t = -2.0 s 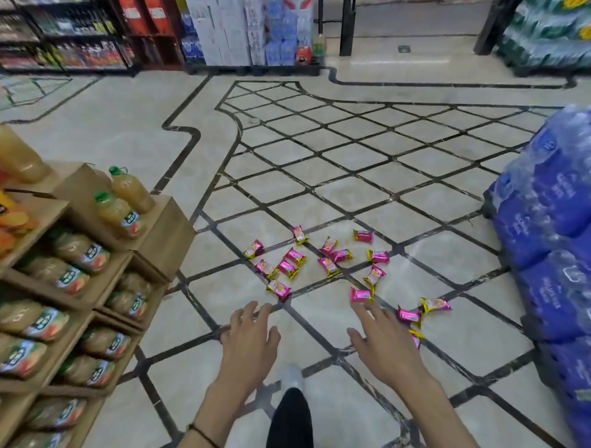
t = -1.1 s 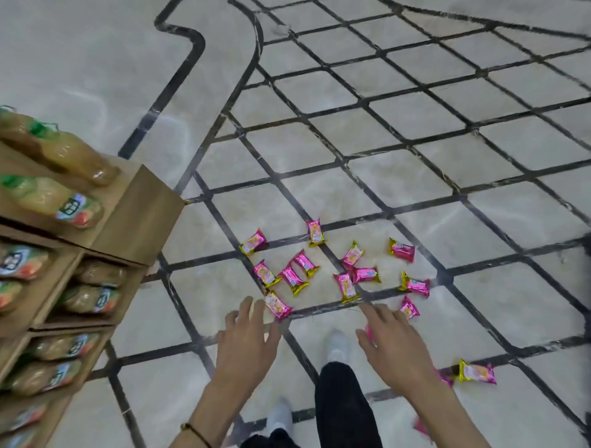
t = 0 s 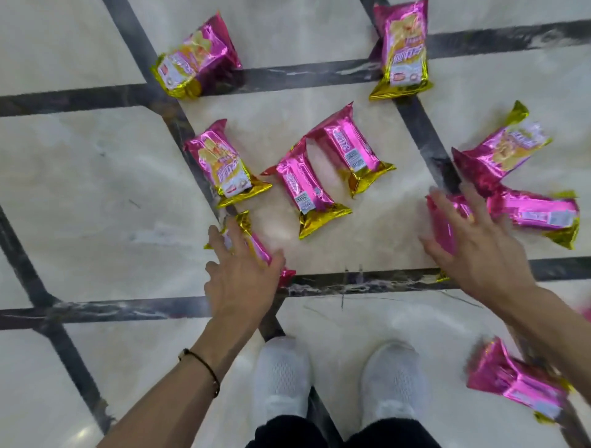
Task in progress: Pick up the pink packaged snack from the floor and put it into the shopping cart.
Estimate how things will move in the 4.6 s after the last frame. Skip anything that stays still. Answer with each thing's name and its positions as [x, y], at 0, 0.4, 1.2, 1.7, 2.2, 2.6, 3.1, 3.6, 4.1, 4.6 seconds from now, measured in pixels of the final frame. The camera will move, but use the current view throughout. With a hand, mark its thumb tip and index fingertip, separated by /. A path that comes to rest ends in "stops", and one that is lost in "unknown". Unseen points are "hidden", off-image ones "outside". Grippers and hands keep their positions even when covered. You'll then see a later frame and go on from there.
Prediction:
pink and gold snack packet: [248, 251] [246, 254] outside hidden hidden hidden hidden hidden hidden hidden
pink and gold snack packet: [451, 233] [451, 236] outside hidden hidden hidden hidden hidden hidden hidden
left hand: [279, 248]/[231, 216] [269, 253]/[237, 222] unknown
right hand: [423, 237]/[434, 189] [435, 231]/[434, 193] unknown

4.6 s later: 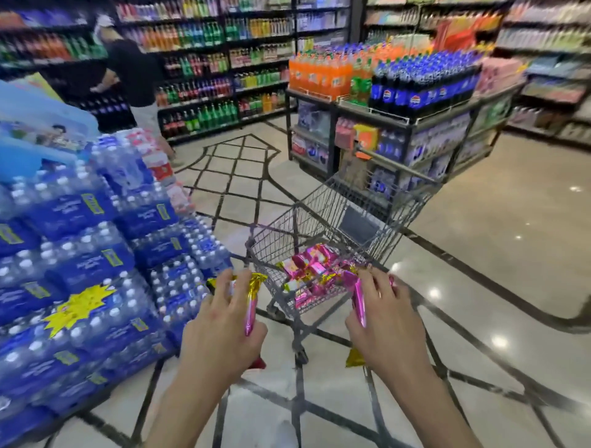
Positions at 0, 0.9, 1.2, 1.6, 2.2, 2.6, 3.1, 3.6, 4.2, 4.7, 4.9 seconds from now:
pink and gold snack packet: [241, 318] [296, 221] [298, 244] [302, 281] [296, 292] [295, 293] [295, 293] [295, 293] hidden hidden hidden
pink and gold snack packet: [365, 315] [344, 197] [341, 209] [338, 238] [341, 256] [335, 236] hidden hidden hidden hidden hidden
left hand: [262, 322]/[251, 273] [306, 207]/[293, 194] [309, 225]/[294, 218] [312, 262]/[297, 257] [312, 269]/[297, 265] [304, 256]/[294, 254] [292, 212]/[281, 213] [278, 206]/[262, 206] [324, 310]/[307, 330] outside outside
right hand: [350, 310]/[361, 269] [336, 200]/[337, 186] [334, 212]/[329, 203] [331, 241]/[327, 232] [334, 260]/[332, 253] [330, 239]/[326, 232] [317, 201]/[313, 197] [298, 181]/[286, 175] [300, 250]/[276, 249] [318, 425]/[277, 442] outside

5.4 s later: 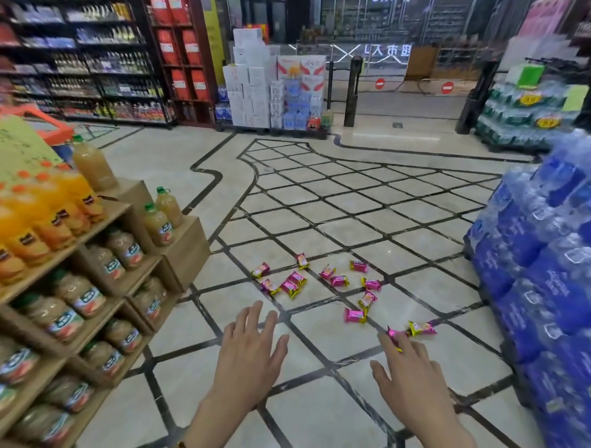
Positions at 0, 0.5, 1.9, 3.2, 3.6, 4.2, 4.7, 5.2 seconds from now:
pink and gold snack packet: [270, 286] [270, 286] [270, 286] [270, 286] [271, 276] [276, 210] [282, 150] [293, 133]
pink and gold snack packet: [297, 278] [297, 278] [297, 278] [295, 277] [299, 268] [308, 204] [315, 152] [325, 143]
left hand: [284, 337]/[273, 323] [293, 251]/[283, 247] [267, 218]/[261, 219] [274, 285]/[268, 278] [275, 276]/[272, 268] [282, 211]/[280, 203] [286, 151]/[285, 144] [298, 136]/[296, 128]
right hand: [373, 356]/[377, 328] [350, 263]/[352, 253] [293, 225]/[289, 218] [295, 282]/[292, 275] [299, 270]/[297, 264] [306, 207]/[307, 200] [312, 153]/[315, 146] [323, 148]/[325, 139]

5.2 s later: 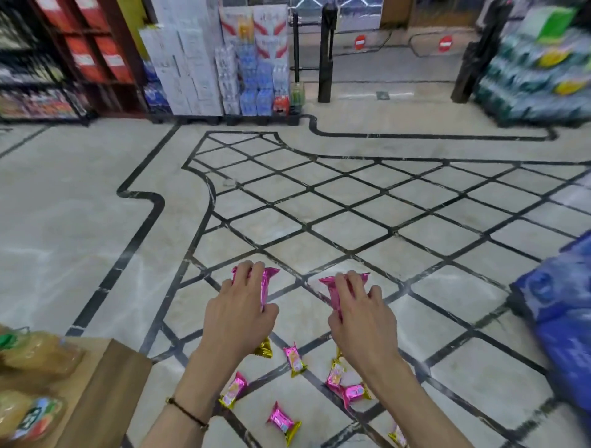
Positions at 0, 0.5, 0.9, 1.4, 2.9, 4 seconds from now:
pink and gold snack packet: [256, 308] [296, 326] outside hidden hidden hidden
pink and gold snack packet: [346, 311] [442, 418] outside hidden hidden hidden
left hand: [271, 301]/[263, 269] [309, 331]/[316, 288] outside unknown
right hand: [343, 323]/[342, 289] [428, 405]/[457, 369] outside unknown

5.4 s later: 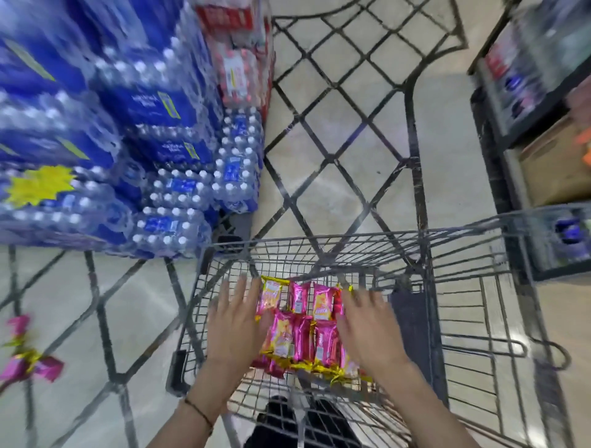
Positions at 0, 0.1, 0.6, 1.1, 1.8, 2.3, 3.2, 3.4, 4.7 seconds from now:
left hand: [268, 313]/[254, 285] [261, 311]/[245, 284] [59, 447]/[24, 409] unknown
right hand: [340, 313]/[345, 287] [334, 303]/[340, 273] [154, 373]/[144, 321] outside unknown

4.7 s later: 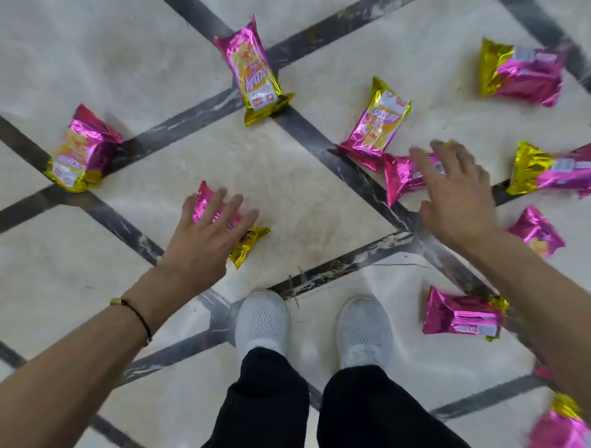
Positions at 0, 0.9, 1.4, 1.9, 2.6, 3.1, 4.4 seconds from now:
pink and gold snack packet: [226, 222] [211, 245] hidden hidden hidden hidden hidden
pink and gold snack packet: [423, 176] [437, 216] hidden hidden hidden hidden hidden
left hand: [199, 260]/[242, 214] [216, 280]/[229, 237] unknown
right hand: [430, 211]/[418, 155] [428, 244]/[440, 198] unknown

